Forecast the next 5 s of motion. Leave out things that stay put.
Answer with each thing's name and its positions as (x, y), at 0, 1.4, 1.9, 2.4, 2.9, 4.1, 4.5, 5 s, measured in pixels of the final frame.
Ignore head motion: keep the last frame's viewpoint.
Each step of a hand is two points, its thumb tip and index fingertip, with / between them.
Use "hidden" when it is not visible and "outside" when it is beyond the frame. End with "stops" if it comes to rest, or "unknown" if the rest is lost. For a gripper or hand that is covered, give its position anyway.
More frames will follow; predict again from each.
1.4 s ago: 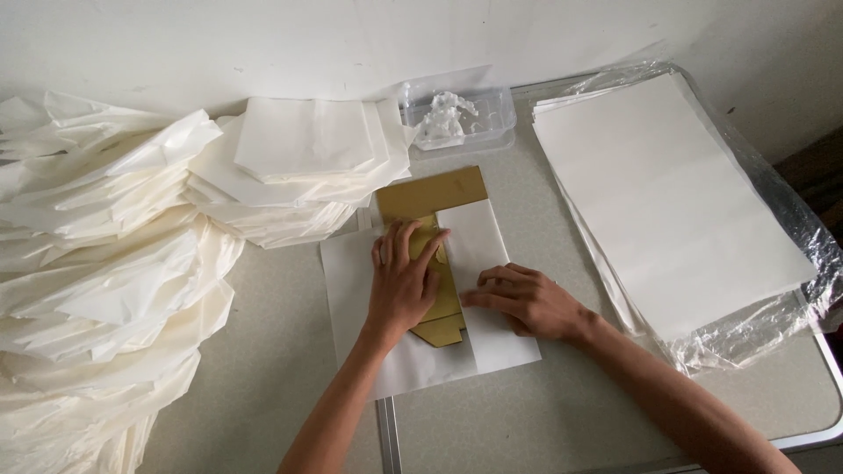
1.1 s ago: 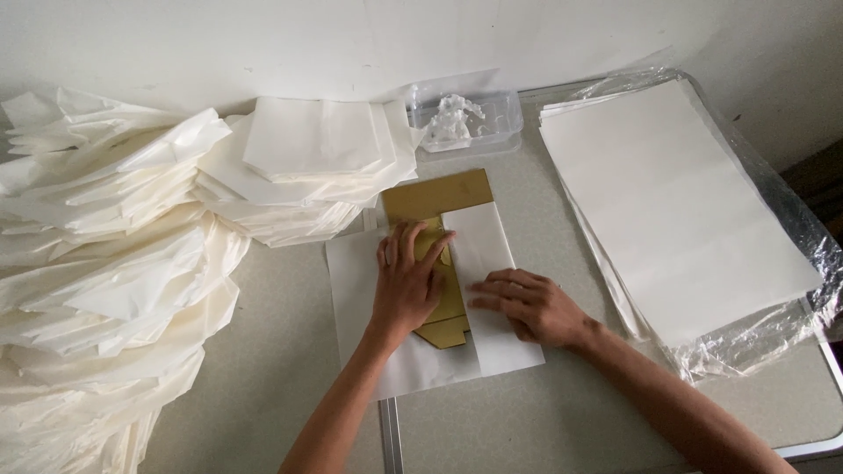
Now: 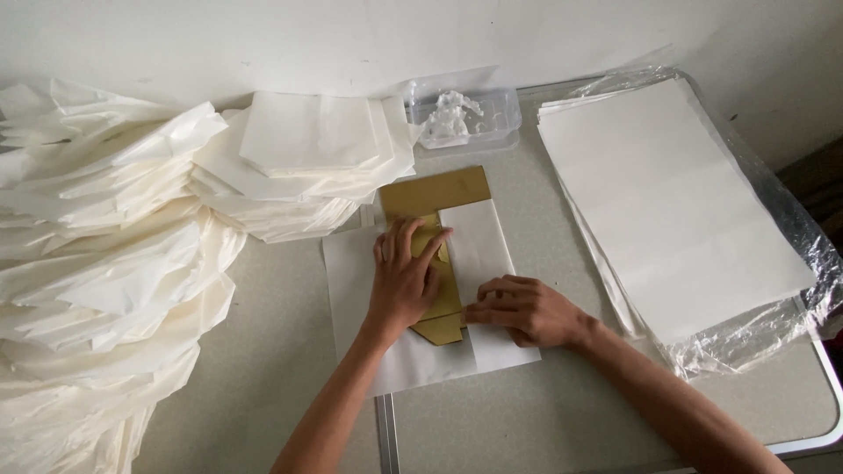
right hand: (492, 307)/(463, 319) (443, 156)/(434, 134) (480, 304)/(463, 298) (490, 309)/(469, 325) (492, 326)/(468, 335) (494, 334)/(473, 353) (493, 322)/(467, 336) (441, 157)/(431, 137)

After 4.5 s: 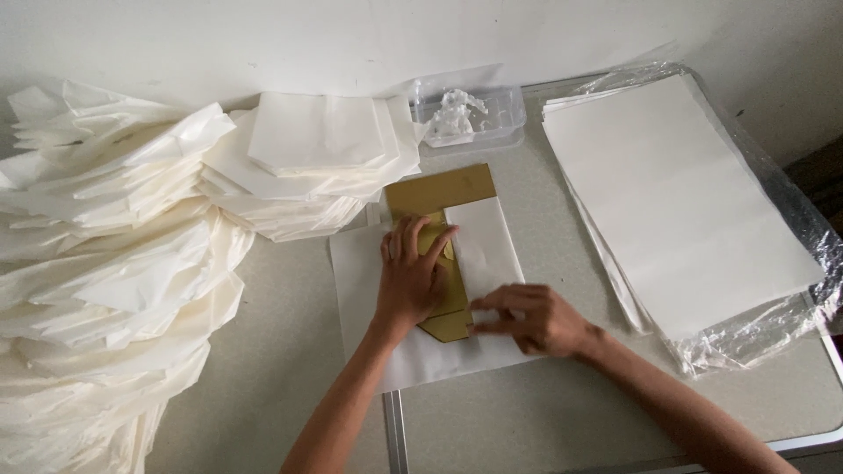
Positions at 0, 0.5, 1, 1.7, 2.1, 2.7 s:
right hand: (501, 319)/(475, 333) (447, 155)/(437, 136) (444, 152)/(438, 138) (465, 244)/(454, 227) (494, 334)/(476, 334) (497, 340)/(481, 334)

